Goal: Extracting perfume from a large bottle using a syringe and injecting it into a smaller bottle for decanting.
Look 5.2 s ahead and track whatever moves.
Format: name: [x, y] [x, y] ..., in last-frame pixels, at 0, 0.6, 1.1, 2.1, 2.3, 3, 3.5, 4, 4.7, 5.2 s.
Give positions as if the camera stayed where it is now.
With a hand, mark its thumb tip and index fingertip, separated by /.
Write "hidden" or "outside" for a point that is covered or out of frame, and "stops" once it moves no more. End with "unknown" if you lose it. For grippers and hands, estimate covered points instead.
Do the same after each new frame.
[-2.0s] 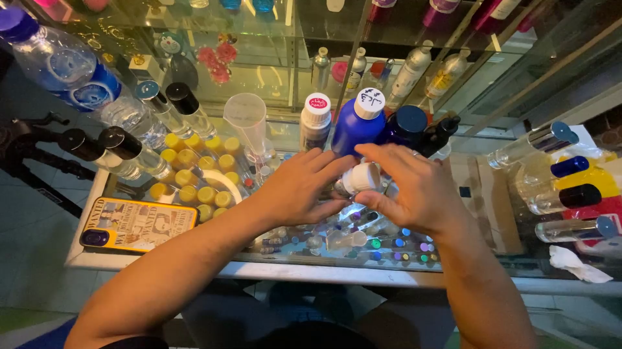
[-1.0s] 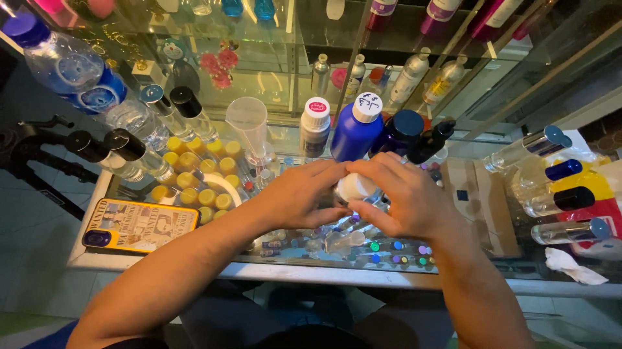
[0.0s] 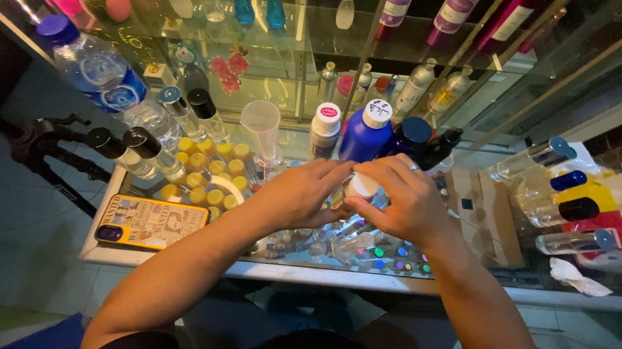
aluminium bottle with plain white cap: [360, 188] [347, 193] [303, 182] [288, 133] [289, 133] [288, 129] [291, 124] stops
aluminium perfume bottle with red-sticker cap: [325, 136] [325, 136] [325, 136] [325, 136] [325, 136] [325, 136] [325, 136] [325, 136] [317, 142] [329, 181]
white screw cap with red sticker: [328, 114] [328, 114] [328, 114] [328, 114] [328, 114] [328, 114] [328, 114] [328, 114] [317, 126] [338, 147]
translucent plastic measuring cup: [263, 130] [263, 130] [263, 124] hidden hidden hidden hidden hidden hidden [253, 116]
left hand: [344, 212]/[357, 164] [284, 140]/[264, 94] [268, 136]/[262, 94] [260, 129]/[260, 91] [257, 127]/[259, 92] [260, 131]/[261, 89] [272, 138]/[269, 89] [277, 140]/[272, 93] [286, 143]/[279, 96] [305, 160]/[310, 141]
right hand: [345, 195]/[354, 172] [356, 199]/[343, 174] [315, 176]/[295, 162] [288, 129]/[279, 102] [289, 129]/[280, 104] [283, 129]/[279, 94] unknown

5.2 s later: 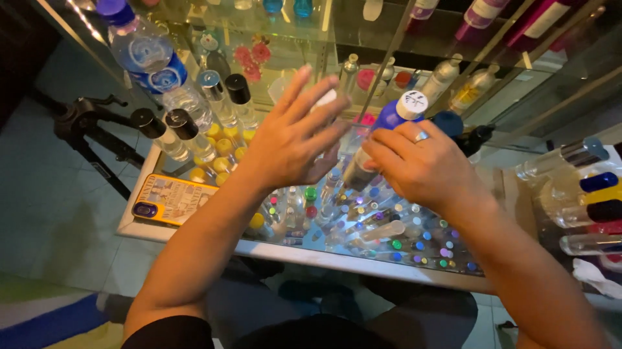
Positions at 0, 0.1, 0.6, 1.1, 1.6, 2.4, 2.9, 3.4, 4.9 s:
aluminium perfume bottle with red-sticker cap: [361, 170] [372, 178] [419, 190] [410, 189] [395, 180] [392, 170] stops
white screw cap with red sticker: [374, 137] [379, 142] [407, 167] [403, 176] [398, 175] [396, 169] [396, 170] [413, 170] hidden
left hand: [342, 147]/[349, 128] [350, 162]/[353, 148] [384, 199]/[394, 158] [410, 204]/[397, 174] [400, 207]/[390, 167] [397, 203]/[387, 161] [395, 203]/[392, 161] [390, 199]/[392, 158] [391, 198]/[392, 159]
right hand: [365, 156]/[368, 147] [374, 167]/[376, 152] [394, 180]/[397, 157] [383, 185]/[395, 162] [382, 195]/[395, 153] [382, 188]/[405, 138] [382, 182]/[405, 140] [415, 179]/[419, 171] [392, 175]/[393, 173]

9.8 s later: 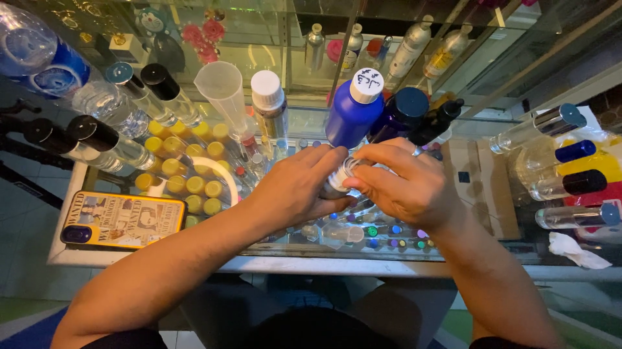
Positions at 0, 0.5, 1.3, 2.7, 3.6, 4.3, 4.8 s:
aluminium perfume bottle with red-sticker cap: [339, 179] [329, 170] [326, 167] [334, 173] [334, 171] [338, 172] [351, 178]
clear plastic syringe with needle: hidden hidden hidden [426, 178] [429, 168] [545, 114] [436, 131]
left hand: [352, 199]/[350, 155] [341, 190]/[337, 147] [340, 188]/[332, 147] [348, 196]/[341, 151] [344, 200]/[332, 152] [345, 203]/[341, 154] [349, 202]/[354, 154]
right hand: [350, 175]/[354, 177] [366, 165]/[359, 157] [352, 186]/[357, 179] unknown

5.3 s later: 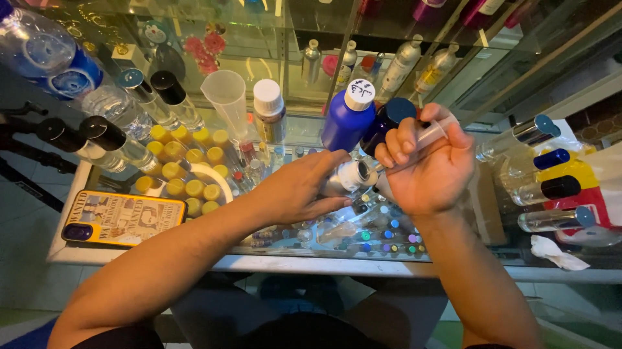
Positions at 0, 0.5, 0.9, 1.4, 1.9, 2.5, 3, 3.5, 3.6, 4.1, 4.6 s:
clear plastic syringe with needle: [420, 142] [419, 142] [424, 143] [422, 146] [424, 145] [424, 146] [422, 145] [428, 143] [428, 143] [433, 142] [438, 139]
right hand: [454, 127]/[428, 120] [449, 133]/[415, 140] [453, 137]/[423, 146] [449, 141]/[422, 151] [450, 138]/[424, 150] [449, 136]/[422, 146] [446, 133]/[419, 149] [456, 130]/[422, 152] [459, 128]/[422, 151] [475, 129]/[421, 151] [485, 128]/[422, 149]

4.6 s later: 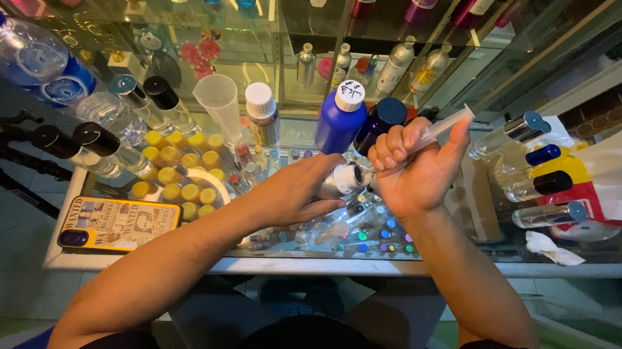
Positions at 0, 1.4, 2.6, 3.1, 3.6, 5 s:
aluminium perfume bottle with red-sticker cap: [342, 179] [336, 176] [322, 175] [324, 173] [322, 172] [328, 170]
clear plastic syringe with needle: [426, 138] [430, 114] [466, 104] [461, 106] [481, 103] [474, 113]
left hand: [343, 203]/[346, 160] [339, 199]/[340, 158] [337, 201]/[332, 157] [333, 195]/[329, 159] [332, 193]/[327, 156] [340, 216]/[336, 201]
right hand: [472, 125]/[412, 148] [415, 125]/[442, 86] [458, 108]/[548, 64] [448, 111]/[536, 69] [454, 109]/[537, 64] [463, 112]/[530, 64]

